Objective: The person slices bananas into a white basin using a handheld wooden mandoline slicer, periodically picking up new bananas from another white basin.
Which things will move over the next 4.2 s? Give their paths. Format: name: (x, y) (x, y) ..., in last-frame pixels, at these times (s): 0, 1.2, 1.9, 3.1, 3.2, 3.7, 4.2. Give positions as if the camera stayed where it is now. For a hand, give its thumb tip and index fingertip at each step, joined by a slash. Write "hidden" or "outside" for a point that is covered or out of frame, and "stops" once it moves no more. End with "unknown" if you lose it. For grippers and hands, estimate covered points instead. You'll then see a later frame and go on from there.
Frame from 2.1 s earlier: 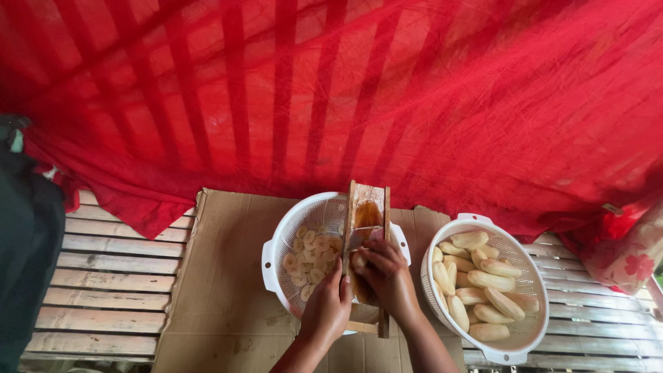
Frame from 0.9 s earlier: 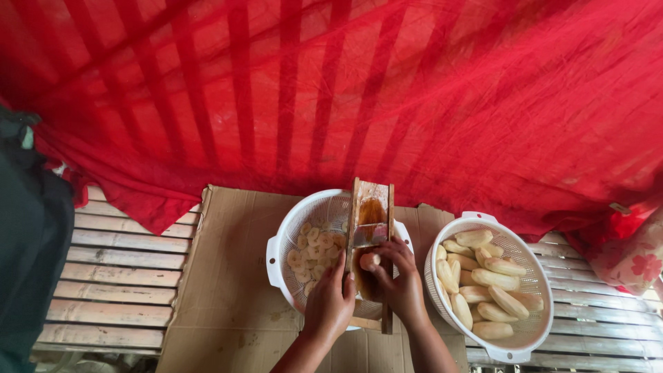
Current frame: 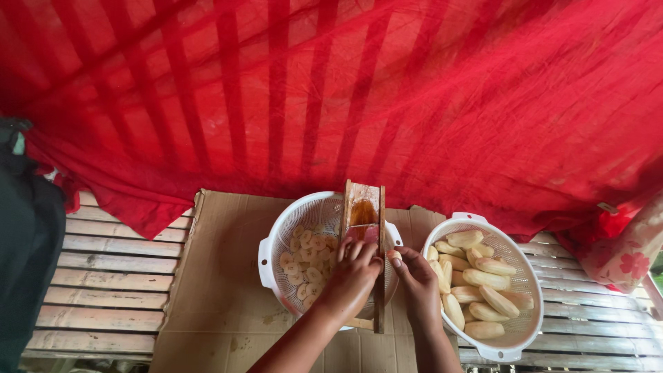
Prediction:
short peeled banana piece: (394, 255) (360, 235) (352, 257) (362, 233) (357, 243) (356, 239) (371, 263)
left hand: (372, 272)/(373, 269) (344, 277)/(335, 252) stops
right hand: (396, 261)/(395, 249) (360, 240)/(363, 226) (354, 269)/(357, 254) (363, 237)/(367, 222) (364, 257)/(364, 237) (357, 247)/(360, 230) (374, 270)/(374, 253)

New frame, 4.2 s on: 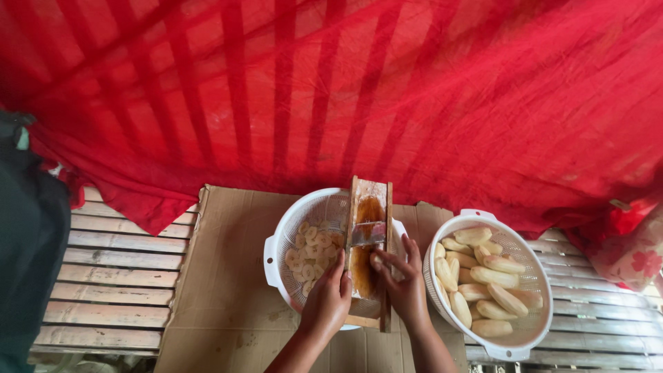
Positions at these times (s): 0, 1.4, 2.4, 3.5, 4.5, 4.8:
short peeled banana piece: (376, 260) (358, 258) (360, 256) (362, 245) (365, 241) (368, 256)
right hand: (380, 267)/(380, 250) (360, 264)/(361, 248) (362, 262)/(365, 247) (360, 250)/(364, 237) (363, 242)/(369, 233) (367, 258)/(371, 251)

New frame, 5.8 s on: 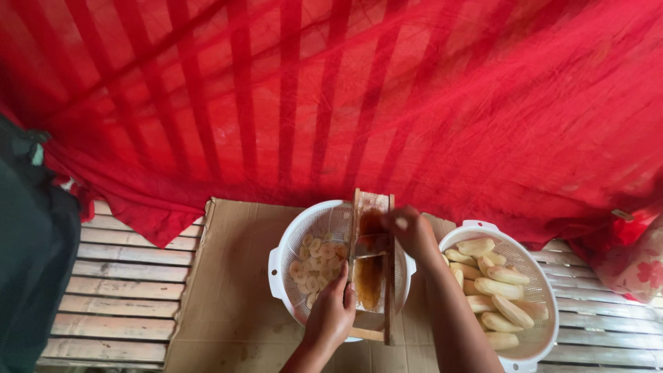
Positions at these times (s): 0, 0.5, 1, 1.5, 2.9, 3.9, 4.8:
short peeled banana piece: (381, 220) (376, 233) (366, 236) hidden hidden hidden hidden
peeled banana: (449, 284) (449, 284) (449, 284) (449, 284) (379, 275) (383, 232) (379, 234)
right hand: (387, 221)/(384, 212) (388, 255)/(384, 245) (373, 233)/(374, 223) (338, 249)/(335, 231) (378, 284)/(389, 256) (379, 237)/(389, 220) (373, 242)/(382, 225)

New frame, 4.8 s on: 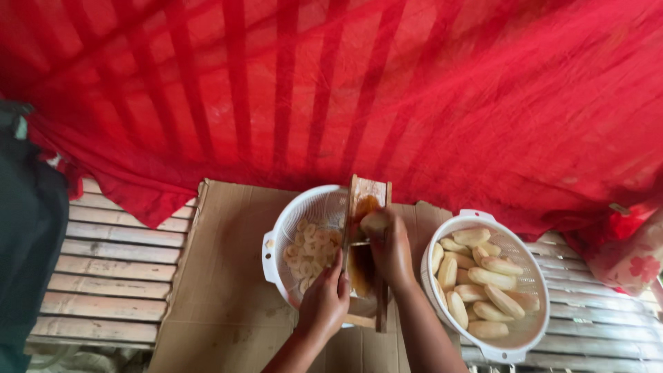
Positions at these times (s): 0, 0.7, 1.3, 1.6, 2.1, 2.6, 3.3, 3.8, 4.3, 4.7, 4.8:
peeled banana: (375, 223) (380, 220) (370, 249) (375, 215) (374, 225) (366, 235) (375, 209) (377, 207) (376, 212) (365, 255) (369, 232)
right hand: (369, 231)/(378, 214) (377, 225)/(386, 206) (365, 259)/(378, 236) (370, 223)/(382, 205) (372, 235)/(383, 216) (369, 248)/(378, 224) (371, 215)/(380, 197) (372, 215)/(382, 197) (373, 219)/(380, 201) (369, 262)/(372, 239) (373, 239)/(377, 218)

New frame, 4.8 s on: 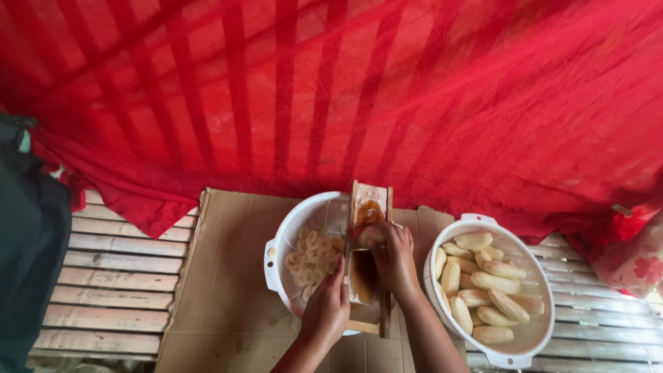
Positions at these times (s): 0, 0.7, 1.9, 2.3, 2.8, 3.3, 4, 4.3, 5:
peeled banana: (371, 236) (374, 217) (371, 240) (372, 212) (371, 214) (366, 231) (372, 212) (361, 273) (363, 236)
right hand: (375, 243)/(379, 222) (374, 224)/(381, 206) (371, 253)/(374, 237) (371, 219)/(378, 201) (369, 221)/(374, 203) (376, 244)/(374, 223) (369, 217)/(376, 200) (367, 274)/(367, 251) (368, 248)/(365, 232)

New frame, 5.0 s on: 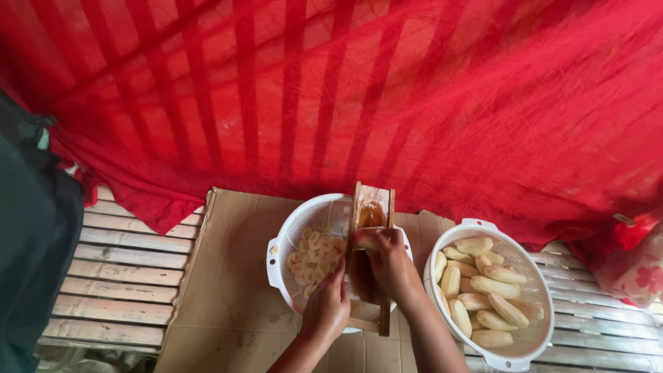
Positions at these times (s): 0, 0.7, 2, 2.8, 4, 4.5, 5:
peeled banana: (365, 238) (369, 257) (360, 284) (370, 217) (373, 206) (374, 226) (370, 252)
right hand: (370, 250)/(367, 235) (366, 266)/(368, 254) (364, 290)/(365, 273) (369, 227)/(371, 219) (371, 218)/(372, 212) (371, 235)/(369, 225) (370, 268)/(369, 257)

